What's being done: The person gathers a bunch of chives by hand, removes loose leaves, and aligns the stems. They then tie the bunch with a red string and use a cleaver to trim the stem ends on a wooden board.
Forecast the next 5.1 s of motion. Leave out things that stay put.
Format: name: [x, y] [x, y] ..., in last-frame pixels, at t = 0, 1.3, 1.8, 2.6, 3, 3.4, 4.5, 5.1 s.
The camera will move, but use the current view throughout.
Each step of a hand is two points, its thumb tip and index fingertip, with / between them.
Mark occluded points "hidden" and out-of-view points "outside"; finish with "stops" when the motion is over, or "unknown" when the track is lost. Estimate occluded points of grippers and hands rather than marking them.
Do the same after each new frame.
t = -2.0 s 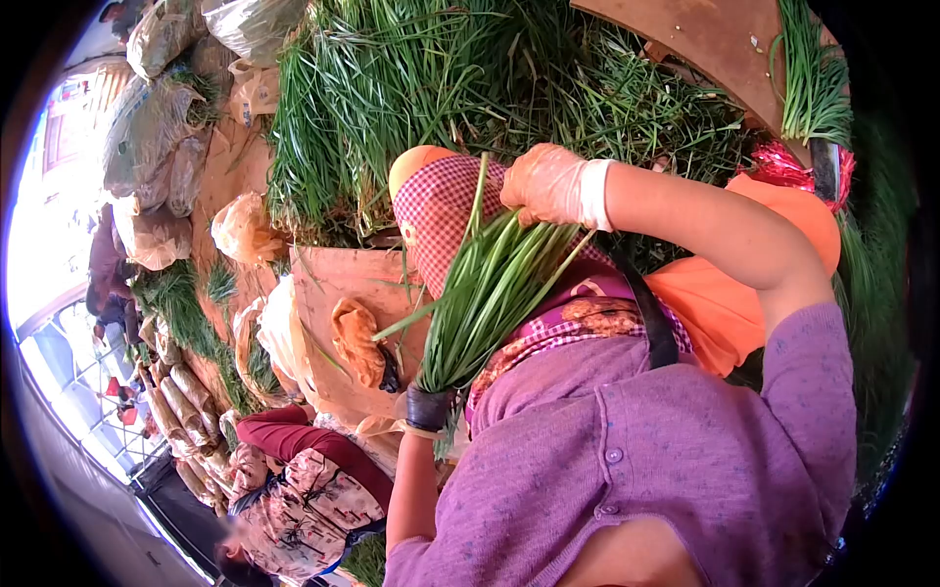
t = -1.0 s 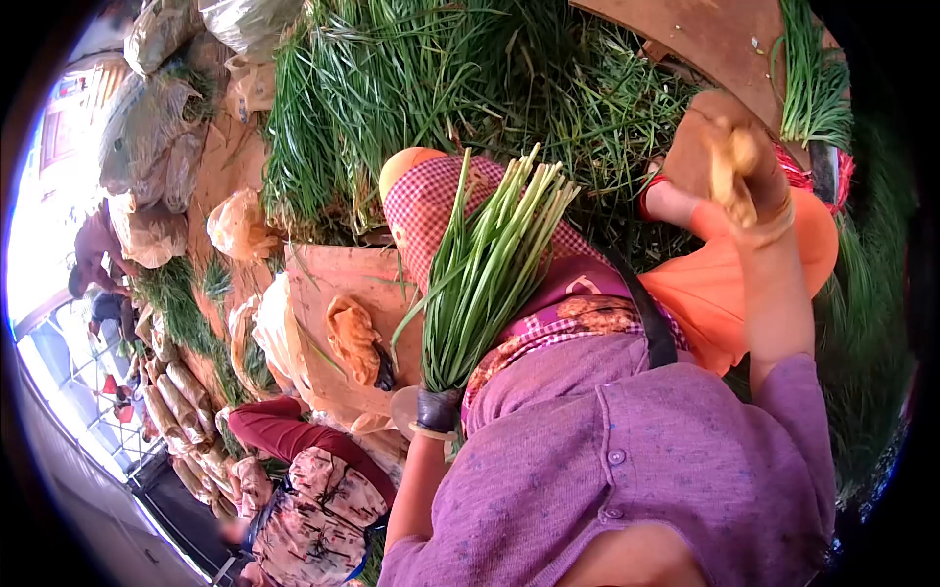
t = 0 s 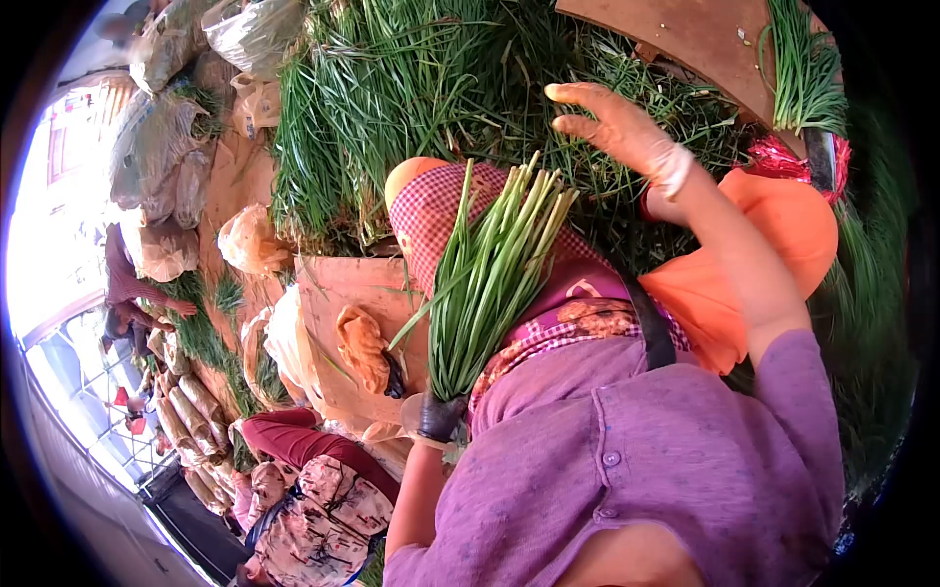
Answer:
bunch of green chives: [488, 282] [467, 256] [465, 247] [470, 248] [467, 258] [466, 262] [520, 112] [490, 220]
left hand: [472, 386]/[460, 365] [430, 270]/[407, 240] [476, 277]/[421, 229] [438, 277]/[409, 244] [426, 275]/[408, 236] [469, 190]/[452, 165] [213, 263]/[203, 252] [485, 179]/[456, 110]
right hand: [550, 122]/[545, 88] [563, 127]/[554, 128] [459, 203]/[448, 185] [547, 54]/[538, 72] [557, 188]/[558, 207] [490, 174]/[483, 171] outside [443, 123]/[446, 93]

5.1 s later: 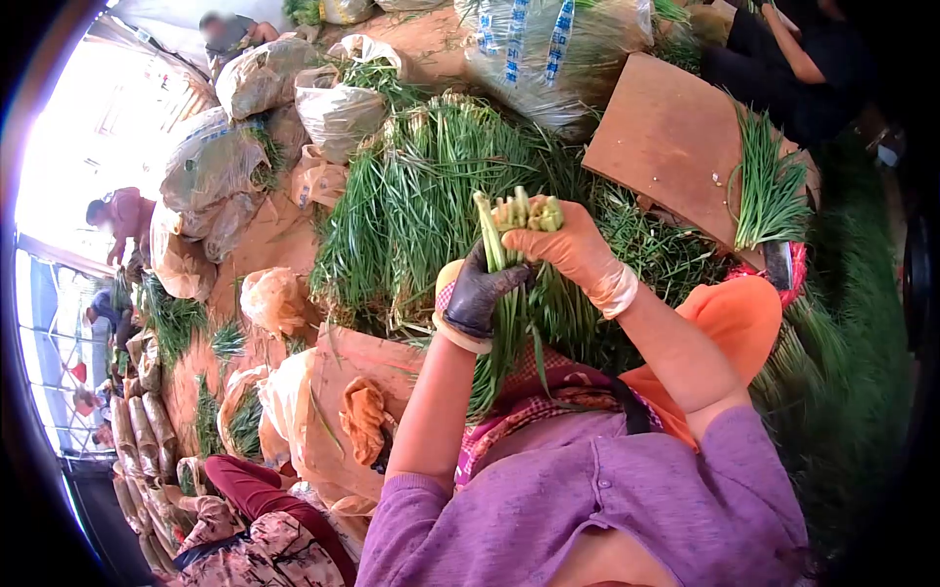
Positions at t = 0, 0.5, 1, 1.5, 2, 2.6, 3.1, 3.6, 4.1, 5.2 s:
bunch of green chives: [526, 293] [553, 283] [551, 290] [550, 294] [609, 233] [568, 295] [584, 293] [572, 301] [649, 140] [704, 108]
left hand: [527, 268]/[514, 224] [556, 270]/[535, 237] [524, 248]/[524, 233] [488, 249]/[493, 242] [429, 241]/[453, 249] [524, 251]/[525, 243] [503, 265]/[484, 233] [547, 275]/[547, 264] [464, 303]/[449, 265] [570, 335]/[568, 324]
right hand: [516, 226]/[517, 211] [539, 227]/[538, 211] [531, 240]/[525, 220] [543, 227]/[538, 227] [596, 174]/[601, 170] [543, 230]/[546, 225] [559, 231]/[548, 203] [525, 256]/[521, 249] [761, 63]/[751, 58] unknown

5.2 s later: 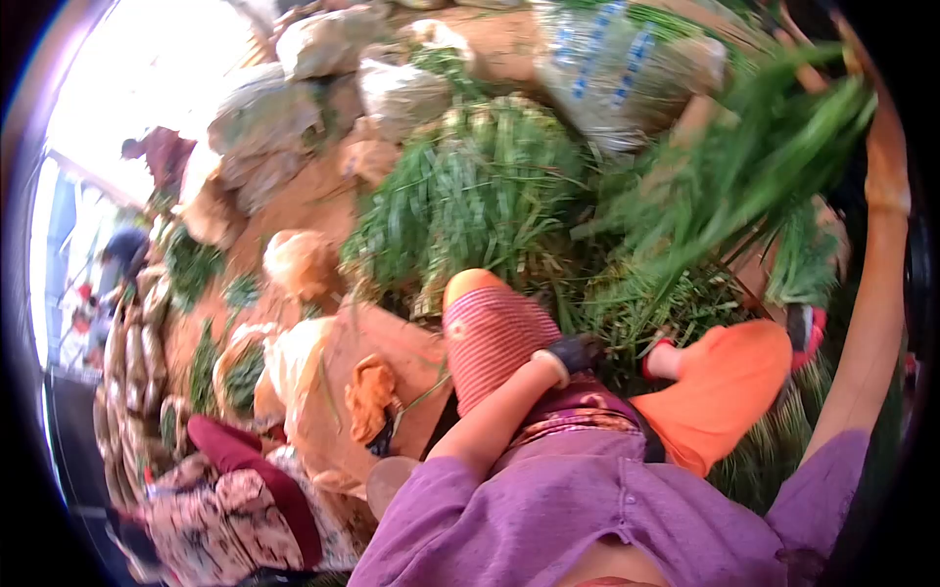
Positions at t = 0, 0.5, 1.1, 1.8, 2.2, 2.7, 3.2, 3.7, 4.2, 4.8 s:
bunch of green chives: [749, 154] [786, 117] [750, 189] stops
bunch of green chives: hidden hidden hidden hidden hidden [458, 182] [461, 163] [464, 149] [477, 175] [465, 176]
left hand: [587, 353]/[586, 342] [543, 329]/[549, 317] [423, 348]/[426, 338] [397, 252]/[391, 238] [436, 149]/[419, 140] [440, 156]/[426, 156] [472, 160]/[456, 145] [483, 166]/[470, 151] [502, 180]/[496, 160] [505, 169]/[523, 169]

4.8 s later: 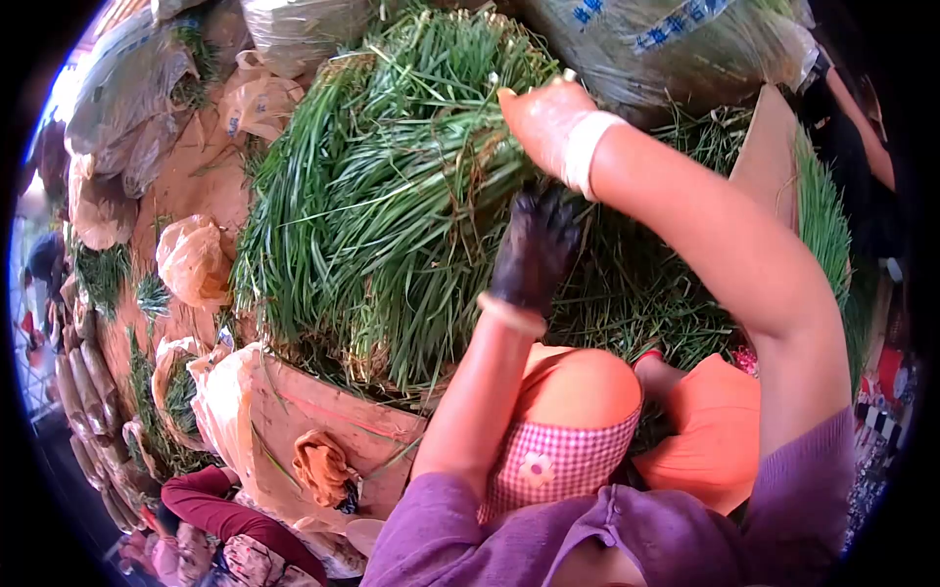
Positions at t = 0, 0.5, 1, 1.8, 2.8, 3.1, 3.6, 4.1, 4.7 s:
bunch of green chives: [433, 183] [465, 274] [462, 263] [447, 275] [455, 352] [397, 368] [364, 299] [383, 377] [543, 311]
left hand: [528, 203]/[547, 179] [514, 285]/[553, 258] [508, 287]/[543, 265] [461, 325]/[506, 300] [391, 454]/[456, 404] [361, 549]/[432, 493] [360, 525]/[398, 460] [364, 570]/[387, 506] [572, 356]/[600, 337]
right hand: [548, 122]/[512, 91] [583, 351]/[577, 287] [562, 259]/[599, 246] [552, 232]/[519, 191] [497, 345]/[466, 346] [455, 237]/[428, 213] [390, 381]/[378, 377] [444, 276]/[439, 270] [623, 314]/[611, 288]

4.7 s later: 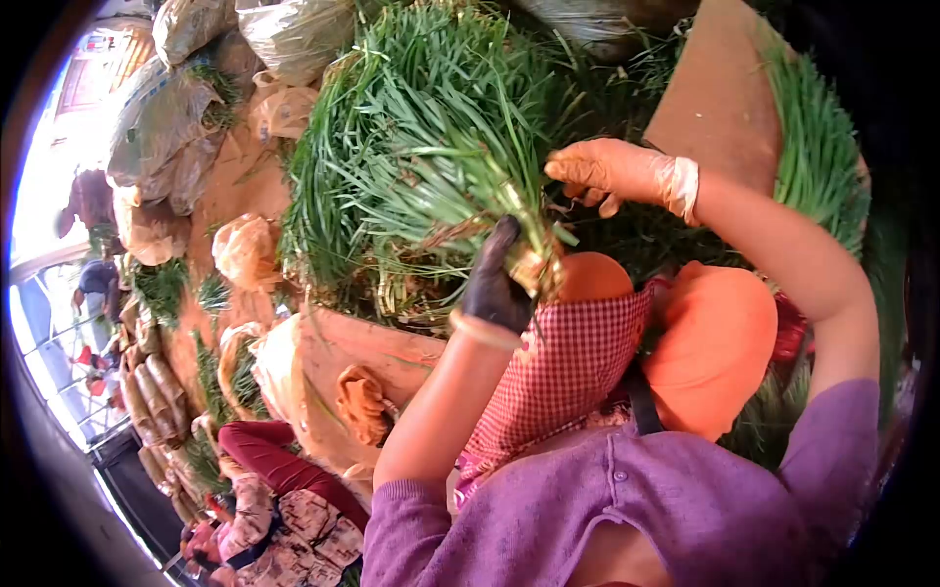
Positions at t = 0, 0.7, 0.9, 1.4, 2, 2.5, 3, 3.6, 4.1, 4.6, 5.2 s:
bunch of green chives: [470, 183] [483, 179] [480, 163] [449, 96] [469, 75] [489, 85] [665, 29] [746, 351] [595, 425] [675, 447] [613, 408]
left hand: [501, 215]/[534, 205] [568, 218]/[563, 203] [551, 214]/[548, 196] [459, 181]/[460, 179] [477, 171]/[480, 164] [423, 194]/[406, 187] [385, 241]/[363, 217] [291, 308]/[273, 281] [296, 372]/[272, 334] [610, 416]/[627, 393] [498, 455]/[508, 427]
right hand: [551, 181]/[557, 174] [558, 221]/[565, 176] [566, 179]/[568, 173] [549, 50]/[554, 46] outside outside [796, 14]/outside unknown

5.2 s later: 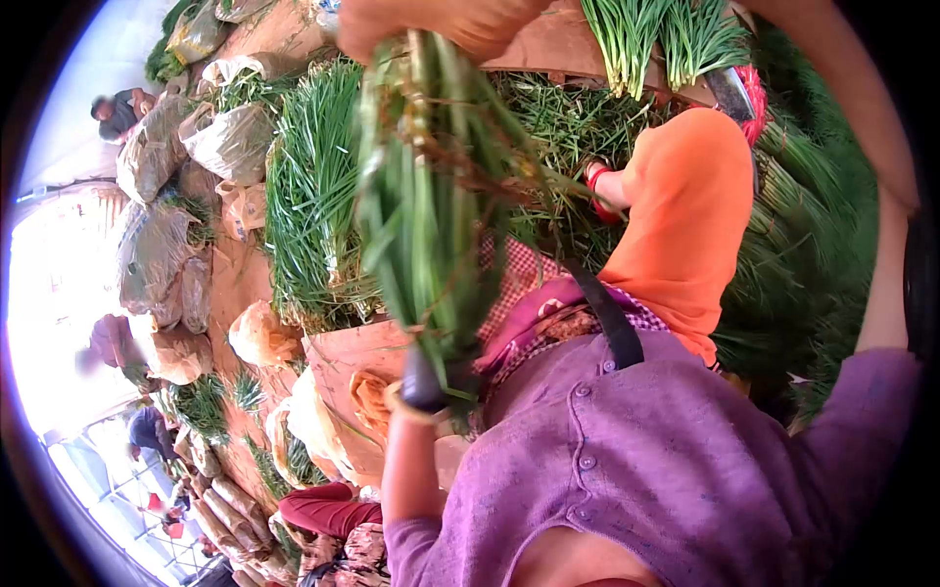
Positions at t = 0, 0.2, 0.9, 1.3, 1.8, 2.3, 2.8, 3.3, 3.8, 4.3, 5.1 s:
bunch of green chives: [433, 205] [438, 239] [422, 267] [429, 298] [435, 284] [429, 329] [462, 332] [445, 316] [444, 296] [452, 330] [434, 301]
left hand: [437, 345]/[441, 319] [443, 373]/[437, 356] [447, 387]/[437, 374] [460, 401]/[453, 387] [429, 386]/[408, 366] [387, 407]/[364, 385] [393, 404]/[375, 371] [434, 404]/[429, 391] [447, 407]/[434, 384] [434, 411]/[425, 397] [449, 397]/[423, 376]
right hand: [487, 166]/[456, 161] [537, 121]/[506, 95] [514, 141]/[505, 150] [488, 165]/[477, 156] [527, 140]/[521, 146] [502, 85]/[491, 94] [536, 262]/[538, 268] [547, 21]/[525, 25] [521, 88]/[514, 107] [500, 240]/[512, 247] [436, 263]/[452, 259]

